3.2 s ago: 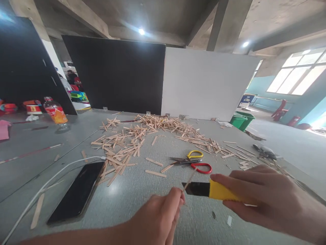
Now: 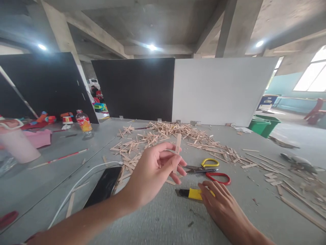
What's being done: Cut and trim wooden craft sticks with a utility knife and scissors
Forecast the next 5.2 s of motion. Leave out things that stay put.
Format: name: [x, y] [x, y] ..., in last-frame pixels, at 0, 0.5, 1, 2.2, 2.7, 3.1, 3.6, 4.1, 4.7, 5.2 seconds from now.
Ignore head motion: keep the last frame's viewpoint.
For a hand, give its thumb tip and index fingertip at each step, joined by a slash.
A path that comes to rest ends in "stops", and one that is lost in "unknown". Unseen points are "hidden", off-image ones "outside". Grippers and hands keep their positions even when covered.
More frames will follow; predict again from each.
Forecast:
yellow utility knife: [197, 195] [198, 194] [198, 194] [208, 186] stops
wooden craft stick: [177, 150] [182, 150] [184, 152] [200, 193] [212, 193] [212, 200] [209, 206] [205, 208] [198, 202] [207, 201]
left hand: [184, 154]/[182, 156] [187, 158]/[182, 160] [188, 160]/[185, 163] [215, 206]/[208, 204] [209, 200]/[213, 193] [205, 204]/[211, 207] [203, 210]/[206, 213] [195, 212]/[200, 218] [195, 179]/[189, 198] [204, 201]/[208, 205]
right hand: [206, 194]/[198, 188] [206, 191]/[198, 189] [206, 191]/[198, 190] [203, 210]/[200, 224] [223, 193]/[217, 190] [221, 199]/[217, 205] [218, 205]/[212, 210] [216, 208]/[207, 214] [223, 214]/[212, 208] [223, 207]/[213, 204]

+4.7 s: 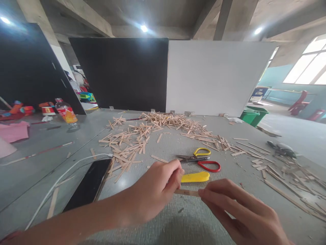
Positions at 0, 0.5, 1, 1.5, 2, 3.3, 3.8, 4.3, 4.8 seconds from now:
wooden craft stick: [187, 193] [197, 191] [197, 194] [196, 197] [193, 196] [198, 194] [194, 197] [191, 200] [191, 205]
left hand: [185, 170]/[179, 189] [194, 192]/[197, 195] [186, 194]/[192, 200] [180, 193]/[185, 203] [183, 184]/[183, 193] [192, 196]/[191, 201] [183, 196]/[186, 204] [182, 200]/[184, 205] [181, 207]/[184, 208]
right hand: [212, 202]/[201, 198] [212, 196]/[203, 194] [210, 195]/[202, 195] [209, 200]/[201, 201] [214, 203]/[204, 200] [208, 193]/[204, 195] [204, 194]/[200, 198] [201, 197]/[193, 203] [202, 200]/[195, 211]

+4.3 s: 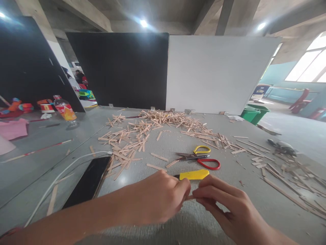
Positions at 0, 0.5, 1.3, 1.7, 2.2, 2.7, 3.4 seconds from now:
yellow utility knife: [193, 176] [193, 176] [193, 176] [193, 176] [193, 176] [205, 167] [212, 165]
wooden craft stick: [191, 197] [190, 203] [184, 216] [196, 186] [195, 219] [183, 199] hidden
left hand: [181, 197]/[183, 202] [180, 204]/[183, 205] [188, 184]/[183, 197] [193, 187]/[193, 191] [185, 222]/[189, 226] [166, 204]/[166, 209] [190, 232]/[193, 230]
right hand: [200, 195]/[192, 201] [201, 198]/[194, 209] [209, 213]/[201, 219] [214, 190]/[203, 191] [203, 175]/[196, 170] [216, 171]/[213, 173] [232, 171]/[223, 174]

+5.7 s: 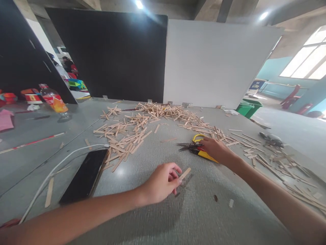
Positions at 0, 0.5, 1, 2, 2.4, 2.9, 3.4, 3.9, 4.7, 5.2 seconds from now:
yellow utility knife: [206, 155] [206, 154] [208, 155] [214, 156] [218, 167] [219, 180] [218, 180] [219, 181] [220, 182] [222, 191]
wooden craft stick: [184, 175] [179, 173] [176, 184] [180, 183] [181, 184] [180, 189] stops
left hand: [181, 179]/[182, 176] [180, 179]/[179, 177] [175, 194]/[179, 174] [186, 196]/[186, 173] [185, 204]/[187, 178] [182, 203]/[189, 179] [183, 203]/[189, 177] [184, 202]/[193, 176] [185, 203]/[193, 182] [185, 206]/[194, 179]

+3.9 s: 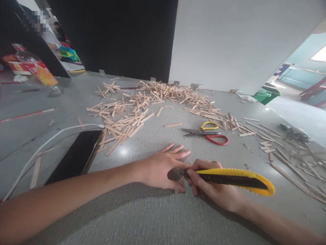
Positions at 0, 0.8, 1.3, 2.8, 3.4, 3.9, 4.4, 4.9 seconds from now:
yellow utility knife: [233, 179] [235, 181] [237, 191] [235, 184] [233, 184] [233, 183] [233, 189] [236, 189]
left hand: [186, 195]/[198, 167] [187, 197]/[198, 174] [187, 201]/[199, 171] [186, 198]/[199, 165] [187, 197]/[198, 166] [188, 198]/[195, 167] [187, 199]/[198, 166] [186, 199]/[198, 166]

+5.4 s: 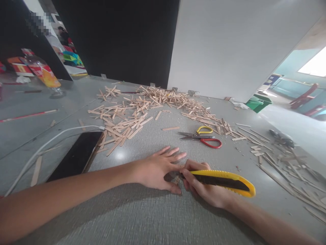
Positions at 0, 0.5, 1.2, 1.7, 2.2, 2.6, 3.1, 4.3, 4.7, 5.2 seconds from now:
yellow utility knife: [221, 180] [224, 189] [228, 182] [232, 176] [225, 177] [223, 178] [223, 179] [224, 181] [225, 185] [225, 185]
wooden craft stick: [176, 180] [176, 180] [180, 181] [180, 169] [177, 176] stops
left hand: [183, 198]/[192, 167] [182, 199]/[193, 170] [176, 179]/[190, 170] [175, 184]/[165, 182] [180, 189]/[189, 169] [180, 190]/[190, 169] [183, 192]/[191, 172] [182, 189]/[192, 170] stops
right hand: [182, 171]/[188, 183] [181, 176]/[186, 185] [186, 168]/[190, 182] [192, 158]/[191, 170] [186, 166]/[190, 178] [184, 168]/[188, 180] [184, 169]/[189, 182] [184, 167]/[190, 181] [184, 169]/[190, 182] [184, 170]/[191, 184]

